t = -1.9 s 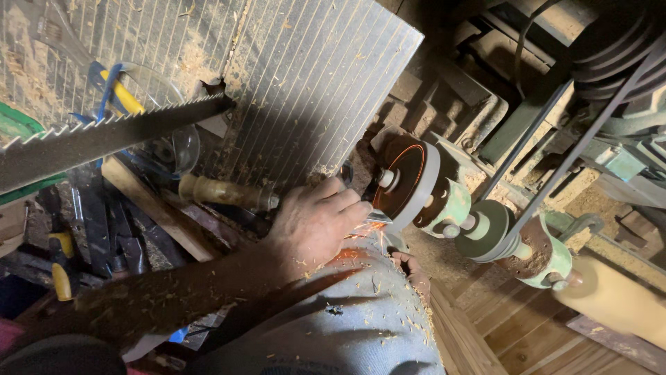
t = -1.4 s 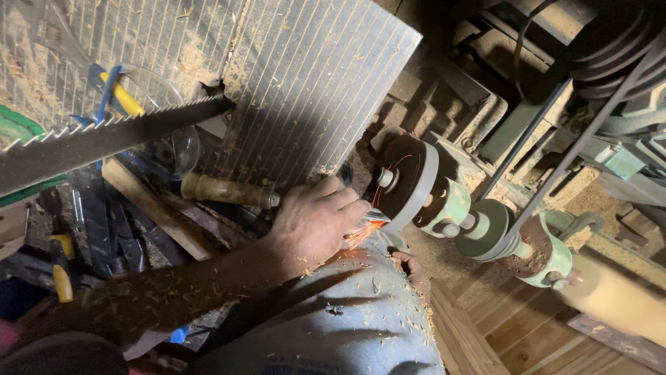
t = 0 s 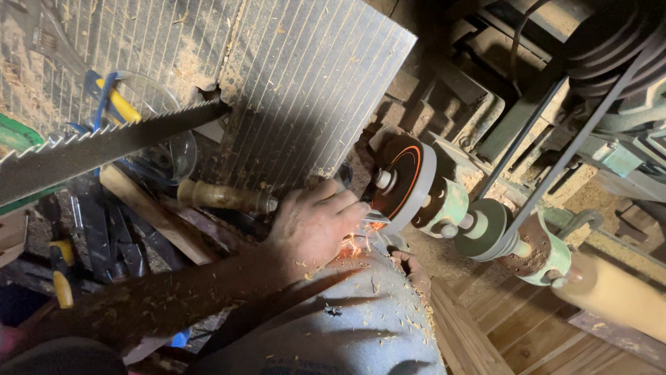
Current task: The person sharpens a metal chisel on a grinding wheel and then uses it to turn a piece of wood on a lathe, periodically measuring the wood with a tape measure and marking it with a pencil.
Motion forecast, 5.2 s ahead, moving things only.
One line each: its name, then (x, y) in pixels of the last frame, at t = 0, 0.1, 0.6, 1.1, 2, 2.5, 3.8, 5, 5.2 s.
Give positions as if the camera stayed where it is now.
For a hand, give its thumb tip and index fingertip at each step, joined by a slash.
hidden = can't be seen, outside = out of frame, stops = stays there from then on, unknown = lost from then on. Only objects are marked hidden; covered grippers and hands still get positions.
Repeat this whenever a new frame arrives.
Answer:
wide flat chisel with wooden handle: (281, 206) (281, 207) (280, 207) (275, 209) (280, 206) (263, 237) outside (403, 304) (402, 304)
left hand: (345, 230)/(359, 213) (343, 228)/(359, 211) (351, 235)/(359, 216) (361, 253)/(355, 220) (343, 222)/(353, 214) (337, 257)/(362, 245) outside (395, 286)/(403, 265) (391, 286)/(400, 266)
right hand: (392, 259)/(395, 254) (390, 259)/(394, 254) (393, 261)/(396, 256) (392, 257)/(394, 255) (394, 255)/(397, 249) (393, 255)/(396, 249) outside (402, 313)/(407, 291) (400, 312)/(405, 291)

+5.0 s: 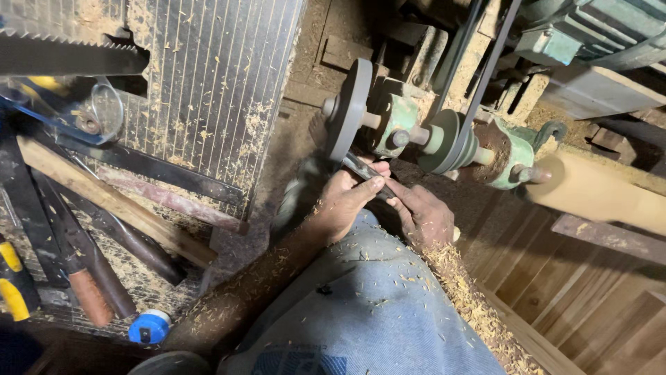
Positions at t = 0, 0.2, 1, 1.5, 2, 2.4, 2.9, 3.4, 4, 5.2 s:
wide flat chisel with wooden handle: (389, 195) (388, 195) (394, 198) (394, 199) (393, 199) (393, 196) (395, 211) (425, 239) (192, 188) (195, 138)
left hand: (377, 181)/(381, 167) (374, 182)/(379, 168) (381, 190)/(380, 164) (384, 188)/(385, 166) (380, 186)/(380, 164) (382, 183)/(385, 169) (399, 216)/(387, 183) (441, 260)/(440, 231) (264, 167)/(285, 156) (293, 167)/(281, 124)
right hand: (389, 200)/(388, 176) (387, 201)/(386, 177) (397, 207)/(395, 180) (397, 208)/(394, 182) (394, 205)/(392, 180) (394, 201)/(391, 178) (404, 225)/(401, 200) (433, 238)/(412, 223) (383, 245)/(374, 223) (351, 197)/(346, 189)

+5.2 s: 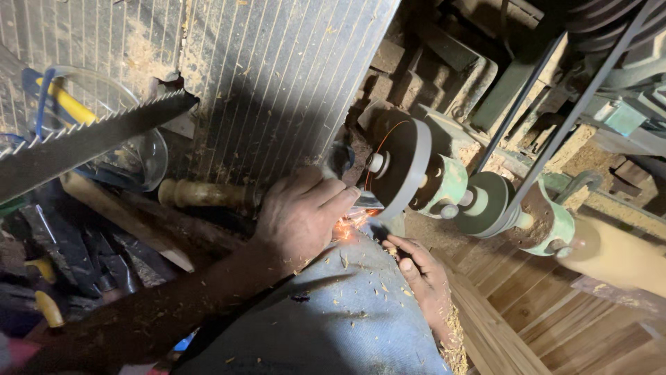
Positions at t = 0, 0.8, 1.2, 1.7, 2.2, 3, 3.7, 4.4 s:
wide flat chisel with wooden handle: (265, 198) (268, 200) (266, 201) (268, 197) (266, 197) (270, 193) (269, 192) (252, 204)
left hand: (356, 238)/(352, 195) (361, 235)/(357, 194) (376, 270)/(362, 195) (360, 237)/(354, 194) (359, 237)/(356, 195) (365, 238)/(357, 193) (348, 207)/(355, 190) (353, 228)/(358, 199)

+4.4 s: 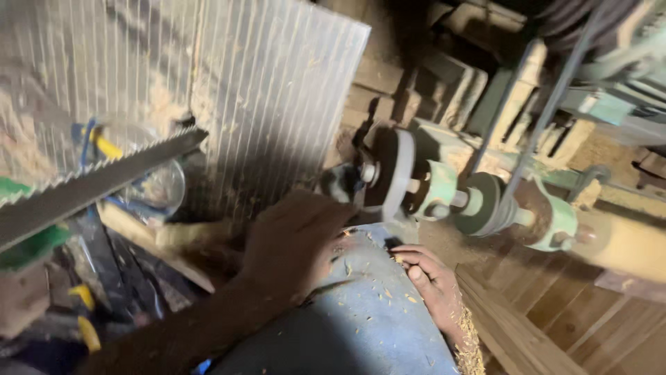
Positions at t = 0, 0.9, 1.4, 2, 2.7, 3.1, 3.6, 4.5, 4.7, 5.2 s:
wide flat chisel with wooden handle: (255, 229) outside outside outside outside (586, 332) (586, 334) (588, 331) (587, 331) (581, 326)
left hand: (348, 241)/(348, 214) outside outside outside outside (604, 312)/(604, 310) (603, 304)/(602, 305) (599, 299)/(600, 305) stops
right hand: (411, 270)/(397, 258) outside/(437, 326) outside outside outside (568, 361)/(576, 336) (579, 365)/(587, 337) (581, 367)/(590, 338) (581, 368)/(587, 339) (571, 356)/(571, 332)

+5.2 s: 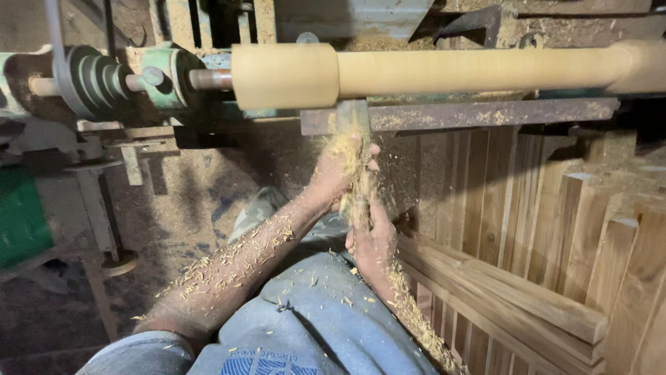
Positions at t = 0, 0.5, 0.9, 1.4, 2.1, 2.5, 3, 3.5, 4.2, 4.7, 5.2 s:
wide flat chisel with wooden handle: (360, 173) (361, 171) (366, 175) (378, 178) (374, 176) (373, 173) (511, 174) (573, 163) stops
left hand: (354, 133)/(369, 143) (356, 134)/(372, 147) (362, 136)/(373, 138) (375, 142)/(385, 148) (374, 142)/(385, 156) (369, 140)/(379, 145) (522, 150)/(522, 160) (571, 131)/(574, 142) (569, 129)/(572, 136) stops
right hand: (356, 209)/(363, 187) (356, 210)/(366, 179) (362, 210)/(373, 180) (373, 217)/(386, 184) (372, 211)/(382, 181) (374, 214)/(380, 184) (505, 207)/(509, 186) (580, 187)/(577, 167) (584, 185)/(583, 163) (586, 185)/(587, 162) (581, 185)/(580, 164)

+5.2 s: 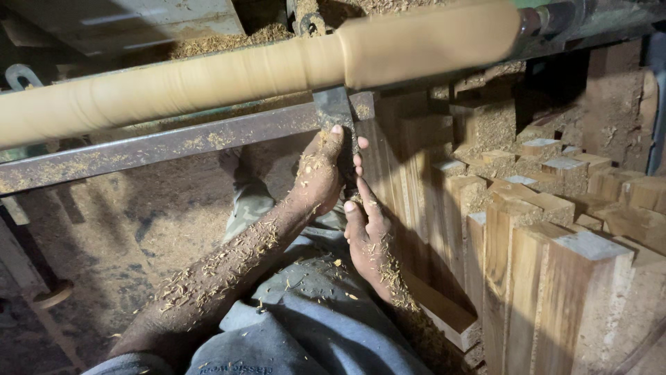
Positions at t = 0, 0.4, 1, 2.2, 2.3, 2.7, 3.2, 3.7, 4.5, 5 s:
wide flat chisel with wooden handle: (347, 168) (346, 169) (346, 169) (334, 169) (331, 172) (327, 173) (323, 175) (337, 176) (348, 174) (342, 174)
left hand: (337, 130)/(350, 136) (336, 131)/(349, 137) (335, 130)/(346, 137) (320, 129)/(336, 130) (318, 129)/(332, 131) (320, 138)/(327, 135) (312, 130)/(326, 143) (326, 133)/(342, 146) (339, 133)/(351, 143) (332, 133)/(345, 142)
right hand: (348, 205)/(357, 174) (347, 204)/(355, 174) (349, 206)/(356, 174) (335, 206)/(347, 181) (334, 209)/(345, 187) (330, 211)/(339, 185) (324, 210)/(336, 184) (336, 209)/(349, 185) (350, 209)/(360, 182) (341, 210)/(354, 186)

